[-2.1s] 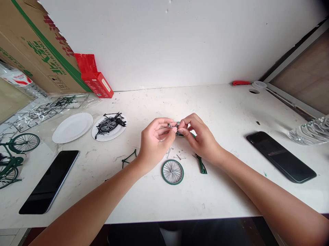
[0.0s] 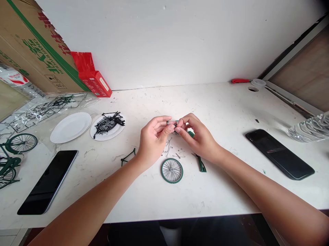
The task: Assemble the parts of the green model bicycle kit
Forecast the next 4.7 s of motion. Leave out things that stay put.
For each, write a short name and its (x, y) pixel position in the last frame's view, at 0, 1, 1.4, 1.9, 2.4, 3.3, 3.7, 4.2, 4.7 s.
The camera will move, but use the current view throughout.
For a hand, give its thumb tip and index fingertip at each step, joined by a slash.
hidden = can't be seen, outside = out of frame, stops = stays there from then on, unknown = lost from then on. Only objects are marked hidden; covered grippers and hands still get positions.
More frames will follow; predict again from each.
left hand: (174, 125)/(172, 119) (173, 123)/(171, 117) (174, 125)/(172, 117) (176, 127)/(174, 119) (176, 128)/(174, 119) (176, 128)/(175, 119) (176, 129)/(176, 120) (179, 131)/(178, 122) (177, 126)/(175, 122)
right hand: (178, 129)/(178, 128) (179, 128)/(178, 128) (179, 127)/(179, 127) (178, 128)/(179, 127) (178, 128)/(179, 129) (178, 128)/(180, 127) (179, 130)/(182, 122) (180, 131)/(181, 122) (180, 132)/(179, 123)

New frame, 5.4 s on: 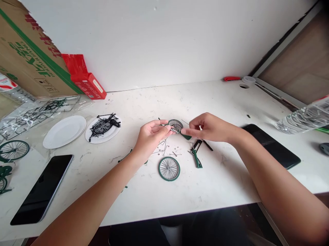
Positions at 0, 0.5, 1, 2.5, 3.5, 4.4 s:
small silver handlebar with green grips: (171, 128) (155, 114) (142, 107) (155, 116) (164, 121) (166, 123)
small black screwdriver: (207, 145) (207, 145) (196, 126) hidden hidden hidden
left hand: (171, 125)/(169, 122) (151, 108)/(151, 109) (135, 99)/(137, 102) (152, 114)/(150, 112) (167, 124)/(162, 115) (165, 125)/(161, 118)
right hand: (182, 135)/(196, 137) (198, 143)/(209, 138) (195, 126)/(206, 132) (175, 116)/(173, 115) (170, 124)/(169, 122) (167, 126)/(169, 124)

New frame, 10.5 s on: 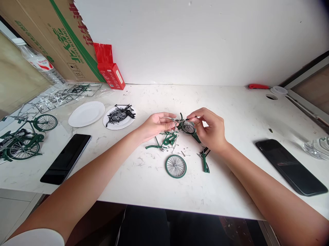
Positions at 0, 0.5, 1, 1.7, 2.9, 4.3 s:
right hand: (194, 116)/(188, 119) (196, 118)/(187, 121) (190, 118)/(189, 119) (189, 119)/(192, 125) (188, 121)/(191, 126) (186, 123)/(192, 127)

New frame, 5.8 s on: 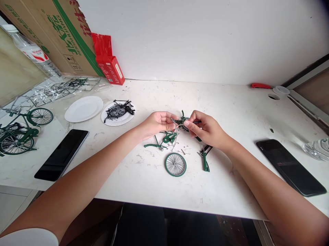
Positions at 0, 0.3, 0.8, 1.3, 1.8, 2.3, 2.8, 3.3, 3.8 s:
right hand: (185, 123)/(191, 126) (184, 123)/(192, 128) (184, 122)/(193, 131) (184, 123)/(194, 134) (185, 123)/(190, 127) stops

